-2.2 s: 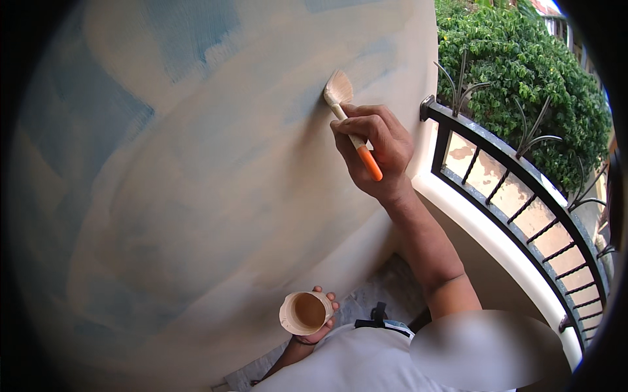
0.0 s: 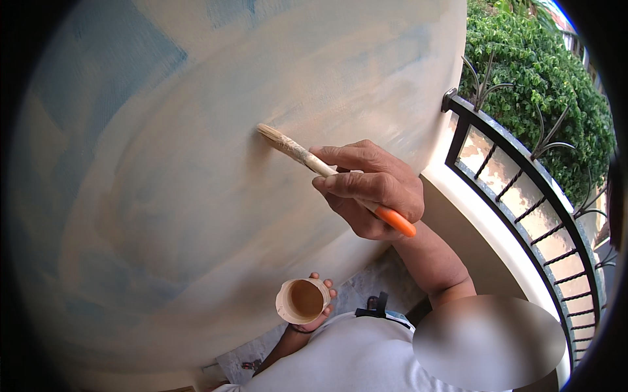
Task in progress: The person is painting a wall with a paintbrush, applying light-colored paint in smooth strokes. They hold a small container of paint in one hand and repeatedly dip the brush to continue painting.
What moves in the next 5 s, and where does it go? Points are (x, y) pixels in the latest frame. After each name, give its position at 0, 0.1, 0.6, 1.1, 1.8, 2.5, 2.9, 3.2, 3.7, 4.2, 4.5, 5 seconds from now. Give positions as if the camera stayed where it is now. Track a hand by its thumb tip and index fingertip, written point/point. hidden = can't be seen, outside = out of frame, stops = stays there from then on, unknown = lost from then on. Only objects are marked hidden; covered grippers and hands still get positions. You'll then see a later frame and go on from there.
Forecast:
paintbrush with orange-tipped handle: (324, 171) (354, 127) (353, 158) (464, 65) (437, 87) (432, 47) (391, 90) (458, 45) (433, 87) (412, 118) (492, 41) (483, 25)
small beige paint cup: (302, 301) (302, 300) (301, 298) (303, 300) (312, 299) (317, 297) (312, 301) (310, 300) (310, 292) (308, 289) (307, 287) hidden
left hand: (288, 288)/(314, 276) (289, 287)/(315, 275) (289, 286)/(314, 273) (295, 288)/(316, 277) (302, 286)/(328, 276) (306, 286)/(333, 274) (301, 289)/(326, 277) (299, 289)/(322, 276) (300, 282)/(323, 270) (299, 276)/(322, 264) (300, 276)/(321, 265) unknown
right hand: (324, 170)/(337, 166) (360, 133)/(375, 125) (357, 154)/(370, 148) (463, 62)/(468, 63) (434, 90)/(446, 88) (427, 44)/(434, 43) (381, 95)/(388, 95) (458, 45)/(462, 44) (434, 91)/(444, 89) (413, 115)/(425, 113) (473, 33)/(479, 35) (476, 20)/(480, 20)

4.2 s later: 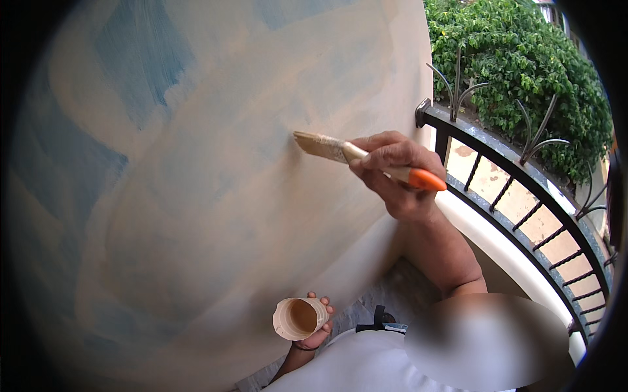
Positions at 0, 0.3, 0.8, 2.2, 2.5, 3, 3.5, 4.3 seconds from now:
paintbrush with orange-tipped handle: (358, 157) (452, 37) (439, 21) (316, 165) (162, 312) (135, 316) (160, 212) (206, 327)
small beige paint cup: (299, 318) (299, 317) hidden (273, 341) (267, 343) (254, 348) (251, 353) (249, 355)
right hand: (361, 152)/(372, 150) (429, 34)/(435, 34) (429, 17)/(434, 16) (302, 172)/(309, 171) (174, 311)/(167, 314) (141, 305)/(131, 314) (166, 211)/(156, 221) (215, 322)/(212, 327)

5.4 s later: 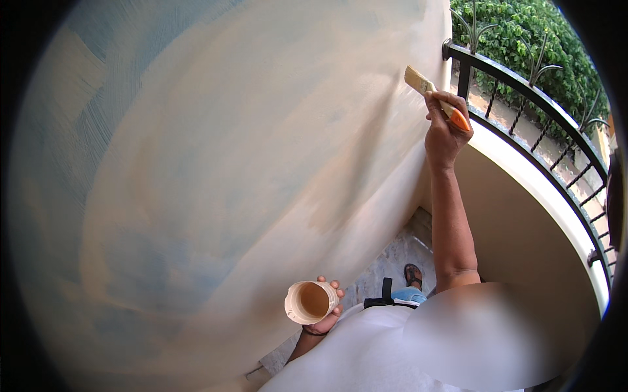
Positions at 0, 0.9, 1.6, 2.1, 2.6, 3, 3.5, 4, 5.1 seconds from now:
paintbrush with orange-tipped handle: (435, 96) (414, 201) (328, 291) (320, 288) (328, 278) (342, 271) (333, 286) (349, 270) (404, 258)
small beige paint cup: (311, 302) (331, 300) (341, 287) (336, 284) (339, 283) (342, 284) (343, 288) (344, 286) (379, 263)
left hand: (302, 294)/(321, 280) (309, 291)/(327, 279) (311, 276)/(330, 267) (309, 276)/(326, 265) (310, 278)/(330, 267) (312, 279)/(332, 268) (315, 279)/(333, 270) (314, 279)/(331, 269) (359, 241)/(380, 240)
right hand: (420, 99)/(425, 96) (440, 195)/(431, 186) (333, 296)/(328, 289) (330, 289)/(316, 286) (332, 280)/(330, 269) (347, 266)/(352, 253) (333, 290)/(333, 281) (351, 269)/(357, 255) (401, 259)/(414, 255)

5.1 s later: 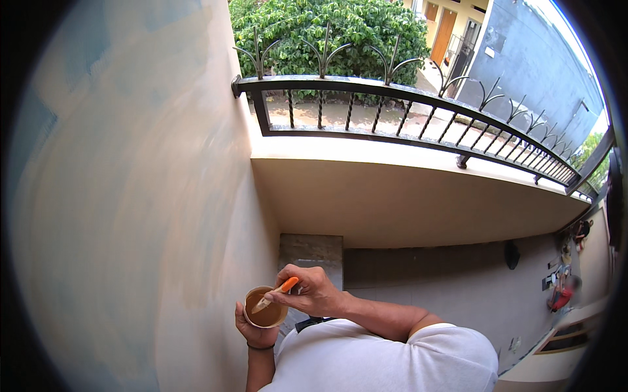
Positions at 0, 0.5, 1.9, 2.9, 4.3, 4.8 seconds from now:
paintbrush with orange-tipped handle: (273, 295) (271, 276) (276, 274) stops
small beige paint cup: (265, 308) (262, 295) stops
left hand: (235, 301)/(252, 290) (231, 291)/(249, 277) stops
right hand: (271, 298)/(280, 286) (267, 277)/(273, 269) (273, 275)/(282, 269) (273, 274)/(279, 267) (275, 284)/(277, 270) (277, 274)/(282, 266)

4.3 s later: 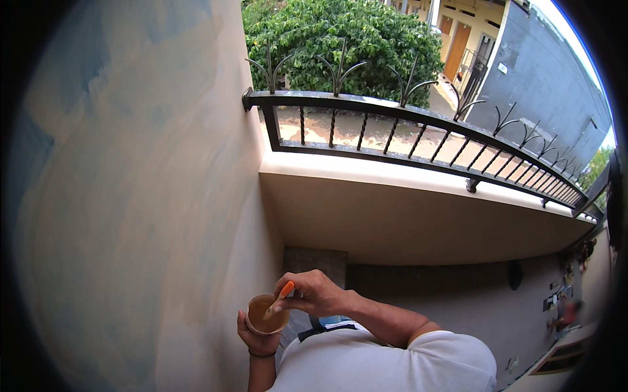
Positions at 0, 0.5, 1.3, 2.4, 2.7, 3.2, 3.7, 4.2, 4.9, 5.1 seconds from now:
paintbrush with orange-tipped handle: (278, 301) (280, 297) (280, 302) (263, 182) (256, 112) (249, 27) (201, 38) (217, 19) outside (177, 19)
small beige paint cup: (266, 315) (265, 315) (265, 318) (239, 292) (240, 304) (238, 317) stops
left hand: (237, 310)/(256, 296) (237, 311)/(254, 297) (238, 313)/(255, 298) (222, 294)/(236, 273) (225, 306)/(237, 285) (225, 323)/(233, 298) stops
right hand: (276, 308)/(279, 294) (279, 299)/(285, 290) (287, 297)/(282, 293) (273, 171)/(268, 174) (273, 105)/(266, 106) (246, 32)/(254, 25) (200, 40)/(206, 31) (212, 21)/(216, 15) outside (176, 17)/(180, 10)

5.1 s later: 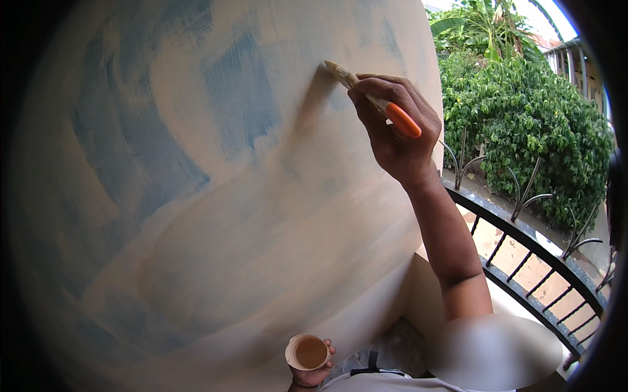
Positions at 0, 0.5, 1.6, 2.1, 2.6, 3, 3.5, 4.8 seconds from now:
paintbrush with orange-tipped handle: (363, 90) (357, 88) (402, 76) (354, 150) (433, 96) (412, 79) (322, 120) (367, 93)
right hand: (363, 87)/(366, 82) (357, 89)/(358, 78) (402, 75)/(404, 70) (357, 146)/(360, 139) (429, 95)/(431, 90) (408, 83)/(410, 77) (322, 128)/(325, 112) (372, 93)/(376, 85)

